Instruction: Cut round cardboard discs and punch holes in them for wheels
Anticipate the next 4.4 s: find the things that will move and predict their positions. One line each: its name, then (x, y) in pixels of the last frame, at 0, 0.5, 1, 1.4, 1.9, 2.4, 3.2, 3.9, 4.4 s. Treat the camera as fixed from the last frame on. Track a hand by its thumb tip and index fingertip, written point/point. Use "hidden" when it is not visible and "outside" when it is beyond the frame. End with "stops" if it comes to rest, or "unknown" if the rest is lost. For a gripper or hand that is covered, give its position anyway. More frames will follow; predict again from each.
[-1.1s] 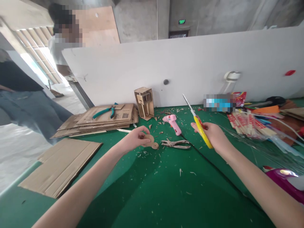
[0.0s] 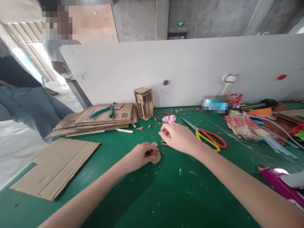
white marker pen: (124, 130) (124, 130) (128, 131) (162, 119) (176, 144) (175, 145) (173, 144) (175, 149) (176, 151)
right hand: (161, 133)/(163, 135) (128, 136)/(128, 133) (131, 135)/(129, 132) (163, 125)/(157, 114) (170, 143)/(167, 144) (166, 145)/(166, 148) (165, 146)/(165, 149) (167, 151)/(169, 154) (168, 155)/(167, 156)

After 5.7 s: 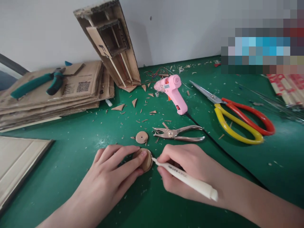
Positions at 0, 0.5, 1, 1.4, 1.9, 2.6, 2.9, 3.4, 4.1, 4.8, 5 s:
white marker pen: (183, 178) (185, 182) (183, 178) (185, 188) (185, 178) (169, 195) (180, 197) (168, 207) (160, 226) (209, 203) (202, 208)
medium cardboard disc: (143, 160) (144, 160) (144, 160) (144, 160) (144, 161) (143, 165) (142, 169) (142, 170) (139, 174) (137, 170) (132, 176)
large cardboard disc: (144, 161) (145, 161) (145, 161) (145, 162) (145, 162) (144, 167) (143, 171) (142, 171) (139, 176) (138, 172) (133, 178)
left hand: (136, 168)/(147, 156) (137, 167)/(148, 155) (137, 168)/(148, 157) (134, 168)/(148, 155) (134, 168)/(148, 157) (138, 172)/(147, 170) (138, 173)/(144, 175) (139, 169)/(142, 177) (141, 171)/(142, 186) (139, 173)/(145, 161) (135, 176)/(130, 168)
right hand: (163, 169)/(165, 172) (164, 174)/(165, 176) (162, 169)/(163, 173) (163, 176)/(164, 179) (163, 170)/(166, 174) (150, 193)/(150, 188) (158, 185)/(159, 188) (148, 198)/(150, 194) (147, 199)/(150, 202) (173, 171)/(172, 179) (167, 180)/(167, 188)

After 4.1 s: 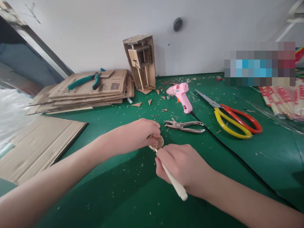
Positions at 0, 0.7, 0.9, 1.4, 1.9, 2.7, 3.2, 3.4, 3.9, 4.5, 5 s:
white marker pen: (170, 175) hidden hidden (187, 179) (186, 179) (184, 183) (180, 185) (177, 185) (187, 179) (174, 186) hidden
medium cardboard disc: (157, 141) (154, 142) (150, 147) (150, 150) stops
large cardboard disc: (157, 142) (154, 144) (150, 148) (150, 152) stops
left hand: (159, 139)/(158, 150) (157, 142)/(160, 138) (153, 145)/(148, 142) (153, 149)/(139, 143) (154, 149)/(140, 144) (154, 150)/(140, 145) (154, 151)/(140, 146) (154, 150)/(141, 146) (155, 149)/(143, 145) stops
right hand: (162, 158)/(163, 163) (182, 134)/(181, 137) (178, 140)/(178, 143) (167, 165)/(170, 166) (167, 165)/(169, 165) (166, 167)/(167, 167) (164, 168)/(164, 167) (161, 169)/(161, 168) (167, 160)/(171, 162) (159, 169)/(160, 168) (175, 156)/(183, 162)

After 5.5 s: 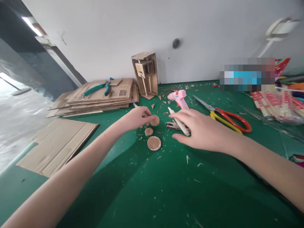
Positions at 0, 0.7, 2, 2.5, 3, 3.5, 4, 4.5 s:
scissors with yellow and red handles: (218, 114) (218, 114) hidden (198, 110) (177, 114) (177, 116) (177, 119) (177, 121)
white marker pen: (179, 122) (170, 105) (186, 101) stops
large cardboard disc: (154, 143) (155, 143) (150, 108) (147, 85) (148, 78) (150, 79) (151, 81) (153, 82)
left hand: (156, 118)/(150, 120) (156, 143)/(152, 141) (156, 111)/(157, 111) (157, 87)/(154, 88) (158, 79)/(156, 82) (161, 81)/(163, 82) (163, 82)/(165, 83) (164, 84)/(166, 85)
right hand: (175, 132)/(170, 117) (169, 112)/(161, 108) unknown

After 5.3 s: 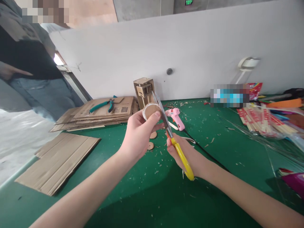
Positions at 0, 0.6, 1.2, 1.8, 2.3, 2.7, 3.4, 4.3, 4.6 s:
large cardboard disc: (152, 112) (151, 112) (147, 109) (149, 110) (149, 112) (150, 111) (150, 111) (146, 104) (147, 107)
left hand: (161, 112)/(164, 112) (161, 113)/(164, 113) (155, 112)/(154, 111) (159, 112)/(157, 114) (160, 113)/(156, 114) (161, 112)/(158, 115) (160, 114)/(156, 118) (155, 109)/(153, 110) (157, 110)/(156, 111)

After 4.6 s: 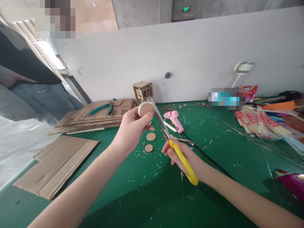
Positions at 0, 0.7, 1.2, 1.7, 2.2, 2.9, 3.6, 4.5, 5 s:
scissors with yellow and red handles: (171, 141) (171, 138) (172, 138) (172, 139) (172, 140) (173, 140) (174, 134) (177, 123) (173, 117)
large cardboard disc: (146, 110) (150, 110) (151, 112) (150, 112) (150, 112) (150, 113) (151, 109) (152, 100) (148, 101)
left hand: (155, 113)/(154, 114) (158, 112)/(159, 115) (160, 113)/(162, 114) (159, 113)/(160, 117) (159, 115)/(160, 119) (159, 116)/(159, 116) (159, 110)/(157, 114) (159, 100)/(158, 105) (155, 101)/(155, 105)
right hand: (164, 149)/(165, 151) (165, 144)/(167, 147) (165, 143)/(168, 148) (164, 145)/(169, 149) (165, 145)/(169, 150) (165, 145)/(172, 151) (168, 140)/(171, 144) (171, 126)/(178, 133) (170, 120)/(172, 128)

